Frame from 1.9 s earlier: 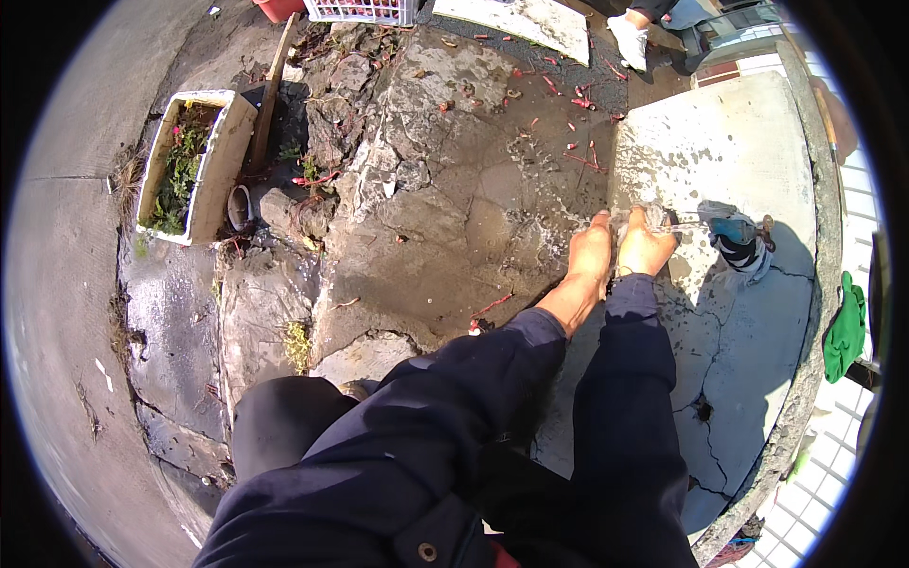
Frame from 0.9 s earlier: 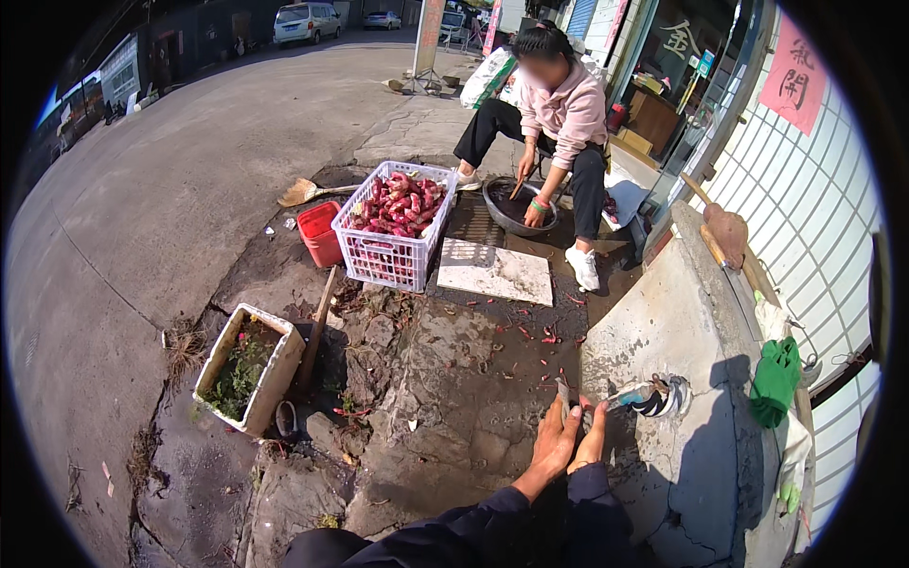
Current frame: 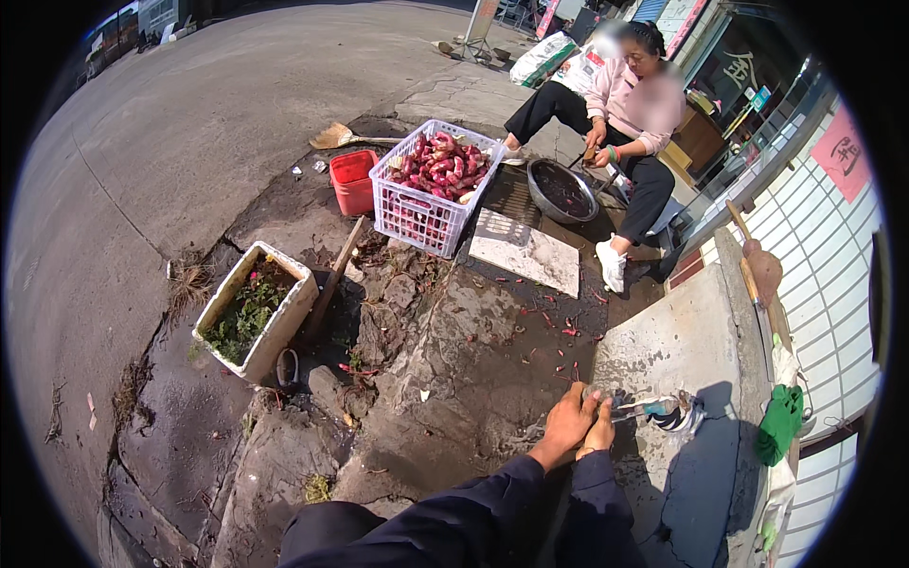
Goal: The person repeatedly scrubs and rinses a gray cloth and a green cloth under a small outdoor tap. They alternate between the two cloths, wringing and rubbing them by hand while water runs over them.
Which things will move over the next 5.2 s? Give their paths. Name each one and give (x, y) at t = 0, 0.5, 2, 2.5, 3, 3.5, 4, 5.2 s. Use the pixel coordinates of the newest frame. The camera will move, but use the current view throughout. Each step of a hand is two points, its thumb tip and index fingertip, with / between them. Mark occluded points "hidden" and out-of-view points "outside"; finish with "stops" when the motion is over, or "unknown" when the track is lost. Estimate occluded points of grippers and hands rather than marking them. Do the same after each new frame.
green cloth: (780, 423) (780, 423) (651, 364) (576, 418) (593, 403) (594, 402) (595, 408) (583, 406)
gray cloth: (594, 398) (542, 449) stops
left hand: (594, 393)/(581, 391) (567, 402)/(558, 378) (624, 360)/(630, 340) (581, 390)/(583, 391) (597, 391)/(602, 386) (586, 409)/(585, 394) (580, 396)/(575, 385) (431, 310)/(433, 325)
right hand: (608, 402)/(594, 399) (568, 427)/(576, 418) (717, 373)/(703, 356) (591, 438)/(594, 414) (638, 416)/(613, 404) (624, 420)/(612, 405) (635, 423)/(625, 404) (631, 410)/(623, 394)

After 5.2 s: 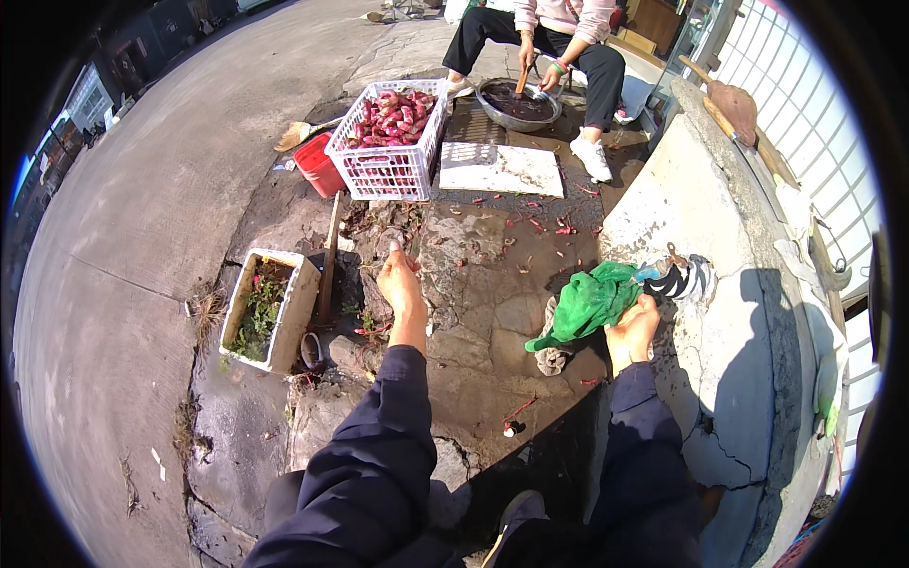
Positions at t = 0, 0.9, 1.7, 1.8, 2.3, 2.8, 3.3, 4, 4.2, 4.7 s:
green cloth: (592, 301) (588, 303) (585, 298) (585, 296) (600, 337) (557, 305) (584, 330) (564, 304) (561, 304) (502, 242)
left hand: (400, 245)/(408, 259) (389, 251)/(401, 263) (511, 292)/(530, 320) (537, 290)/(561, 316) (582, 310)/(595, 318) (561, 289)/(575, 293) (560, 300)/(575, 307) (544, 281)/(552, 267) (560, 288)/(546, 256) (565, 234)/(571, 199)
right hand: (640, 291)/(626, 275) (632, 279)/(616, 270) (622, 275)/(610, 266) (608, 279)/(596, 272) (605, 309)/(597, 323) (570, 307)/(572, 319) (591, 294)/(585, 308) (591, 304)/(583, 308) (585, 303)/(576, 300) (544, 319)/(570, 279)

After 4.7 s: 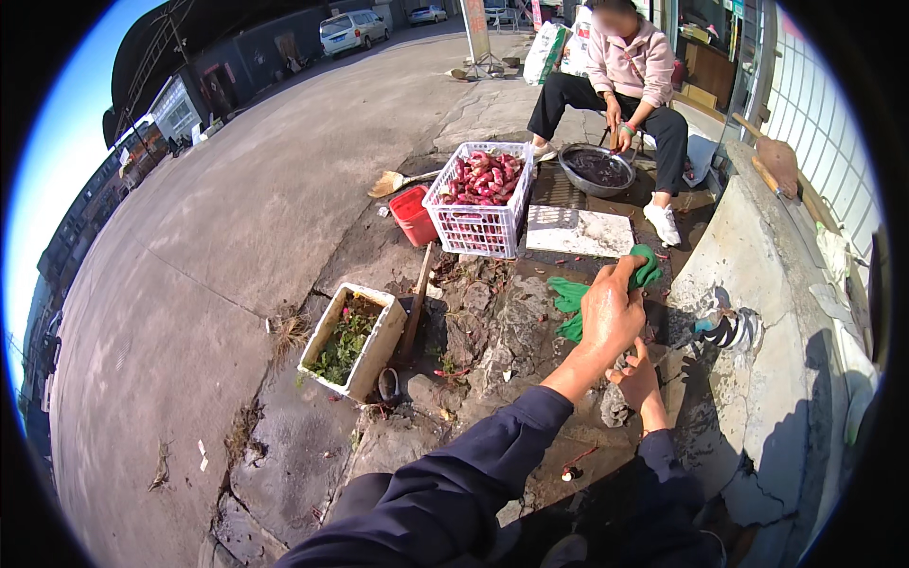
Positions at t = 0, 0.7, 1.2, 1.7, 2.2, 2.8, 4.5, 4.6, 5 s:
green cloth: (582, 295) (641, 334) (642, 329) (623, 353) (627, 338) (622, 351) (620, 354) (620, 351) (638, 357)
left hand: (634, 290)/(639, 260) (617, 263)/(594, 247) (646, 333)/(639, 348) (617, 304)/(619, 316) (616, 299)/(613, 311) (608, 307)/(615, 312) (607, 299)/(613, 290) (606, 297)/(612, 288) (601, 297)/(597, 293)
right hand: (611, 371)/(638, 335) (648, 321)/(628, 323) (669, 307)/(648, 305) (668, 317)/(648, 321) (662, 324)/(650, 324) (657, 346)/(656, 337) (662, 382)/(672, 373) (667, 373)/(675, 367) (691, 343)/(688, 343)

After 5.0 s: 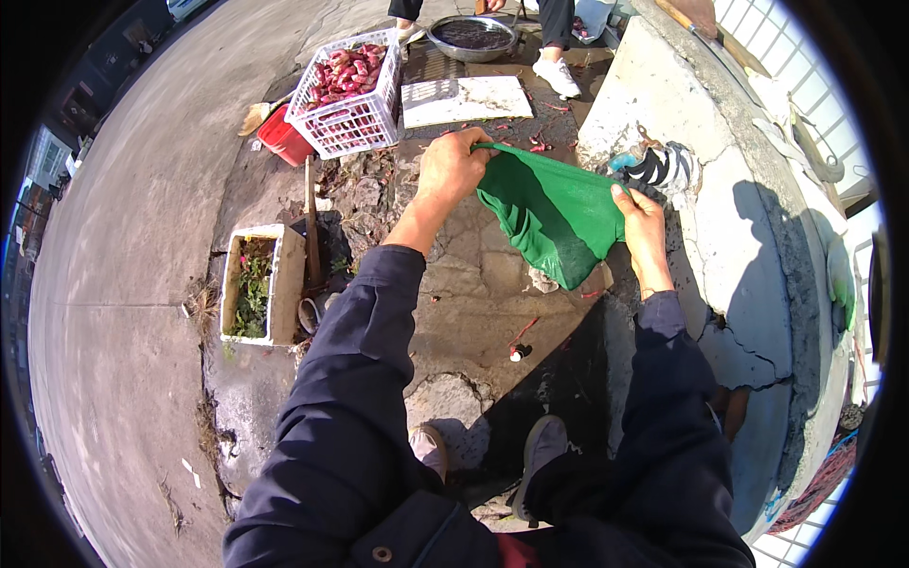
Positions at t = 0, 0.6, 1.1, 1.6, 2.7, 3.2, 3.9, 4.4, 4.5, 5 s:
green cloth: (554, 210) (565, 208) (592, 182) (577, 213) (551, 211) (570, 211) (559, 208) (567, 207) (569, 211) (623, 209)
left hand: (492, 152)/(487, 149) (544, 143)/(546, 150) (606, 197)/(603, 194) (565, 212)/(594, 225) (580, 197)/(595, 208) (575, 193)/(585, 204) (575, 191)/(587, 203) (587, 194)/(601, 211) (590, 196)/(597, 207) (569, 200)/(594, 213)
right hand: (615, 187)/(612, 188) (633, 184)/(616, 186) (626, 177)/(608, 180) (596, 195)/(596, 198) (584, 204)/(589, 217) (582, 206)/(588, 218) (584, 205)/(589, 217) (612, 227)/(617, 217) (608, 234)/(615, 222) (602, 202)/(605, 202)

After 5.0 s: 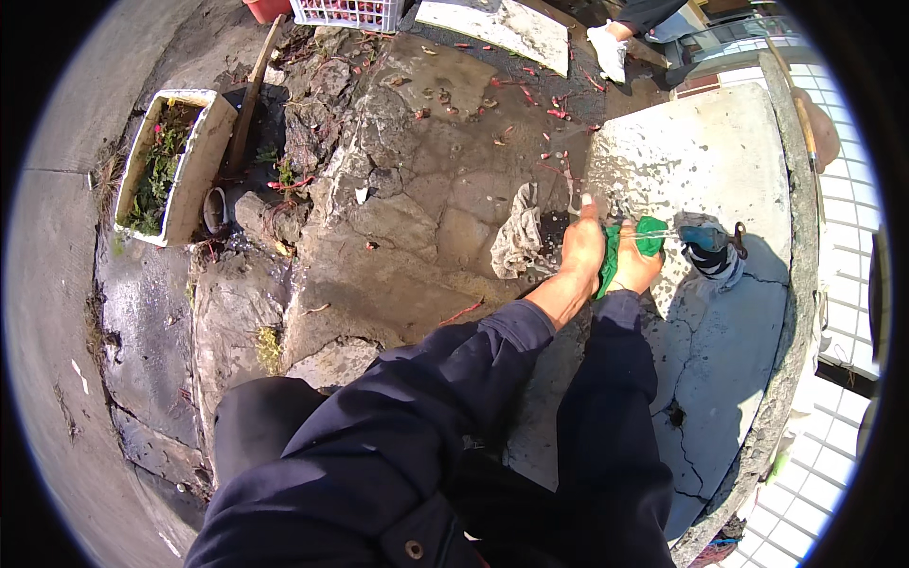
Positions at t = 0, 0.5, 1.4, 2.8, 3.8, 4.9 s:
green cloth: (632, 241) (613, 243) (603, 257) (607, 227) (588, 233) (621, 248)
left hand: (578, 197)/(593, 221) (587, 198)/(598, 219) (594, 201)/(604, 222) (560, 176)/(527, 170) (584, 207)/(586, 210) (625, 262)/(627, 203)
right hand: (617, 224)/(619, 225) (598, 231)/(604, 225) (606, 231)/(609, 227) (666, 235)/(659, 229) (608, 223)/(598, 234) (670, 213)/(656, 206)

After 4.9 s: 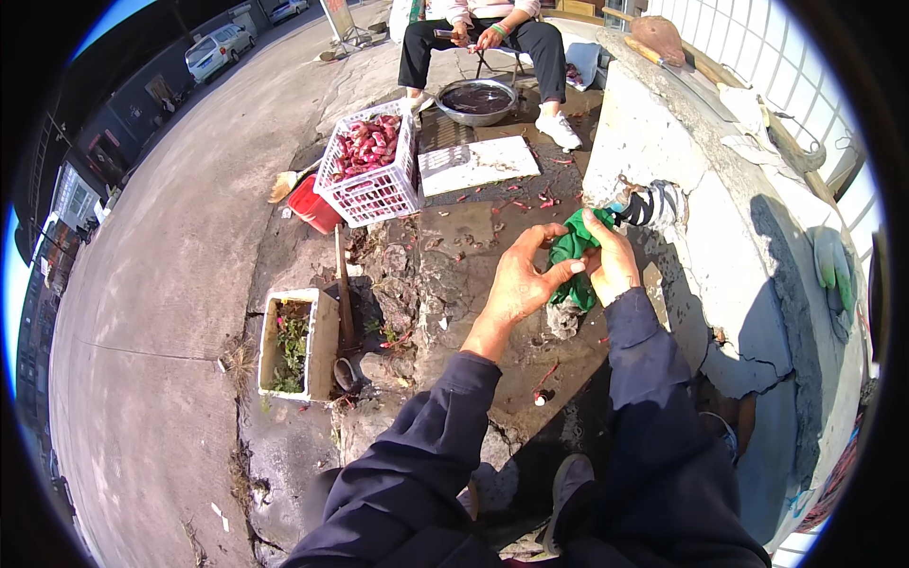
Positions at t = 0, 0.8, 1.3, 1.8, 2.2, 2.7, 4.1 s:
green cloth: (575, 256) (572, 235) (555, 246) (550, 246) (557, 237) (574, 239) (572, 251)
left hand: (574, 260)/(557, 229) (556, 238)/(564, 246) (540, 229)/(537, 220) (452, 213)/(457, 219) (419, 255)/(392, 237) (558, 225)/(562, 228) (515, 211)/(527, 211)
right hand: (589, 213)/(585, 216) (601, 214)/(583, 208) (576, 220)/(561, 208) (581, 217)/(568, 214) (586, 213)/(576, 208) (607, 226)/(598, 226) (637, 232)/(629, 234)

